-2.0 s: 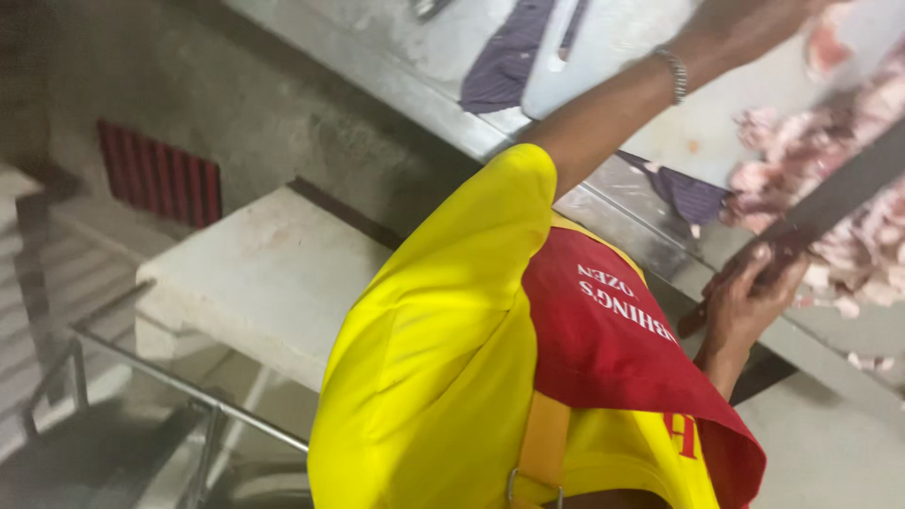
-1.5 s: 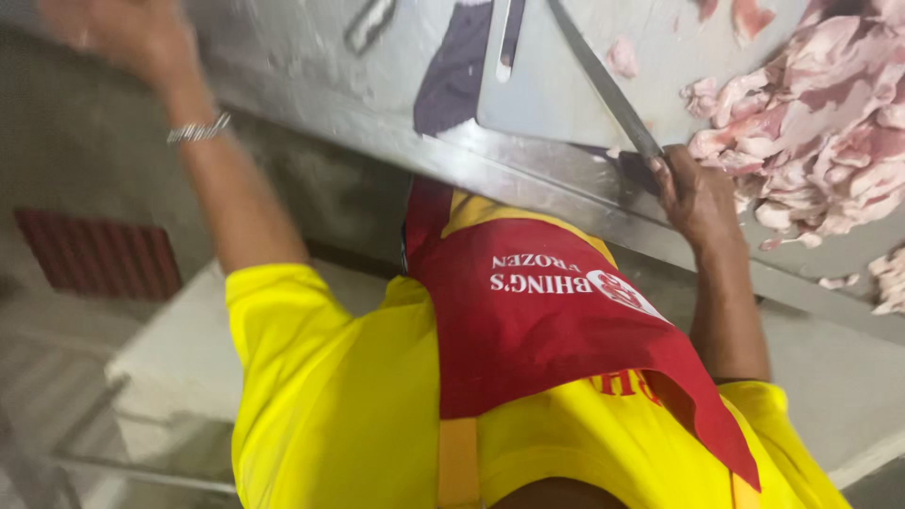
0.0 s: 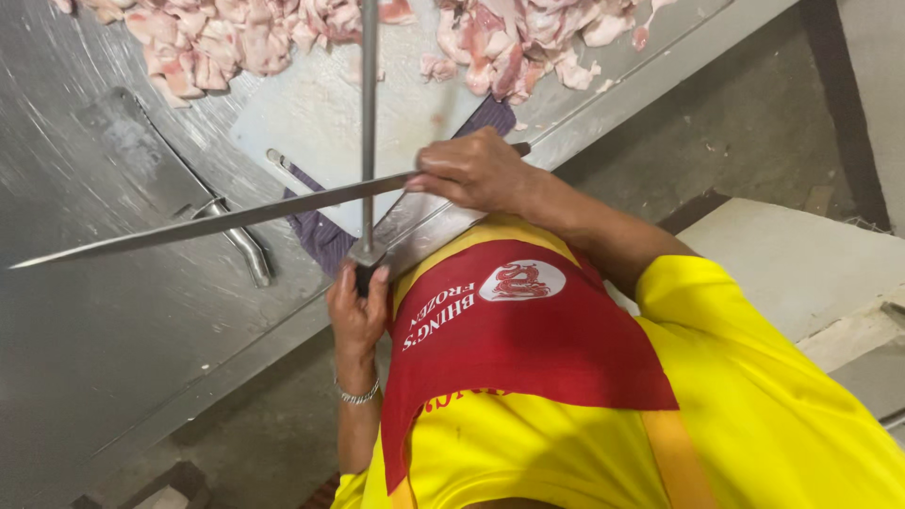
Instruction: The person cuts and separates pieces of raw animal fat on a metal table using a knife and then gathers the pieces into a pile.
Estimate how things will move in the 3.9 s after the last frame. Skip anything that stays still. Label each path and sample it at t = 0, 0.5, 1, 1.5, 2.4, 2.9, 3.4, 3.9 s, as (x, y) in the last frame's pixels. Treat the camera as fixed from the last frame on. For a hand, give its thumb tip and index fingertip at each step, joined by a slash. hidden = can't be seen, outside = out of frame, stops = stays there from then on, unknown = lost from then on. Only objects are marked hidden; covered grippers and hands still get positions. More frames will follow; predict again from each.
long knife with dark handle: (290, 208) (384, 186) (392, 176) (442, 110) (350, 200) (398, 144) (363, 172) (568, 94)
honing steel with black handle: (369, 141) (377, 162) (377, 147) (339, 172) (376, 152) (355, 179) (373, 154) (106, 223)
left hand: (380, 271)/(368, 263) (385, 283)/(372, 279) (397, 270)/(388, 264) (372, 275)/(363, 268) (381, 271)/(368, 267) (376, 275)/(364, 268) (370, 274)/(356, 267) (220, 294)/(218, 298)
right hand: (430, 175)/(445, 170) (477, 171)/(483, 170) (477, 163)/(453, 141) (521, 146)/(508, 133) (438, 189)/(417, 172) (478, 154)/(458, 138) (457, 171)/(457, 175) (595, 145)/(591, 168)

